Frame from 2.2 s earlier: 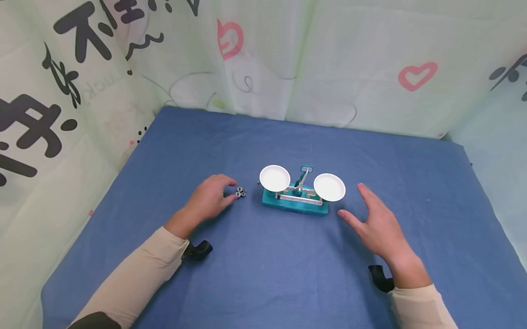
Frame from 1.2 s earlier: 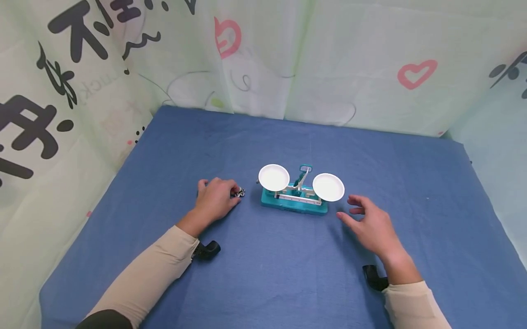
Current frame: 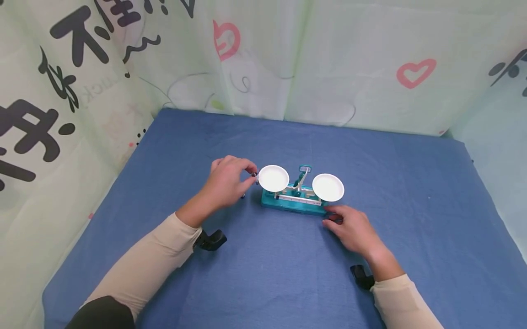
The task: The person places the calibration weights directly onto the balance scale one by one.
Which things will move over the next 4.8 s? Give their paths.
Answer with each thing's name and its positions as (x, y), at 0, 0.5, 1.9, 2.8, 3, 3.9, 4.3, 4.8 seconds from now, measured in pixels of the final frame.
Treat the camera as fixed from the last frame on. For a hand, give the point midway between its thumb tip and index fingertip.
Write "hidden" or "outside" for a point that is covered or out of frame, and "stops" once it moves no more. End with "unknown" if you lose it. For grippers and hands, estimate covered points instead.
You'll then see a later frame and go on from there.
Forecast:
steel calibration weight: (254, 175) (265, 172) (274, 175) stops
steel calibration weight: (240, 190) (240, 190) (240, 190) (240, 190) (240, 190) (239, 190) (238, 183) (251, 176)
left hand: (265, 178) (274, 176) (283, 176) (258, 177) (252, 182) (249, 191) (247, 186) (260, 178)
right hand: (329, 215) (332, 208) stops

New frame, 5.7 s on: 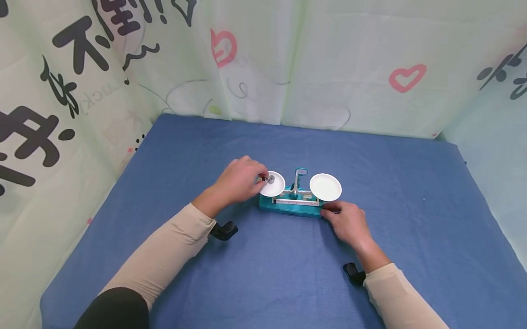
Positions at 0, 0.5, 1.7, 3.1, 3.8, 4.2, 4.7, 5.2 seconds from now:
steel calibration weight: hidden hidden (239, 195) (250, 177) (271, 180) stops
left hand: (273, 181) (273, 180) (251, 196) (260, 180) (278, 182) stops

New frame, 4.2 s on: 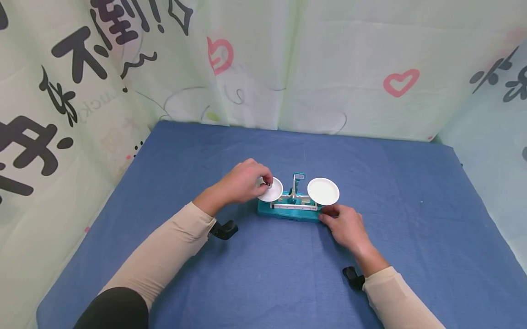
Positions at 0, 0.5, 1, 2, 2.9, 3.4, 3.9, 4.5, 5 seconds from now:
tiny steel calibration weight: (241, 200) (241, 200) (241, 200) (241, 200) (240, 199) (238, 186) (250, 183) (262, 189) (262, 190)
left hand: (276, 187) (276, 189) (277, 187) (249, 195) (248, 199) (247, 186) (259, 184) (270, 191) (269, 189)

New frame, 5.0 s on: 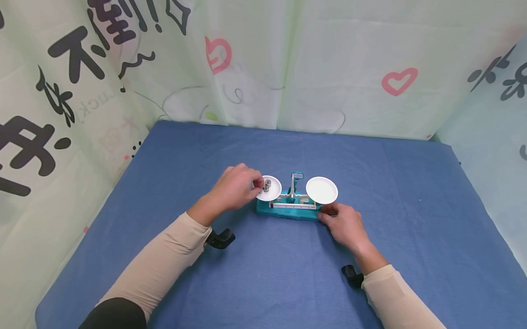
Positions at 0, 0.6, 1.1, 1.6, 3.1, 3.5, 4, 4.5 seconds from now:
larger steel calibration weight: hidden (215, 205) (215, 205) (215, 202) (223, 195) (247, 187) (288, 176) (323, 180)
left hand: (268, 189) (254, 183) (233, 191) (225, 202) (234, 197) (256, 190) (296, 180) (331, 183)

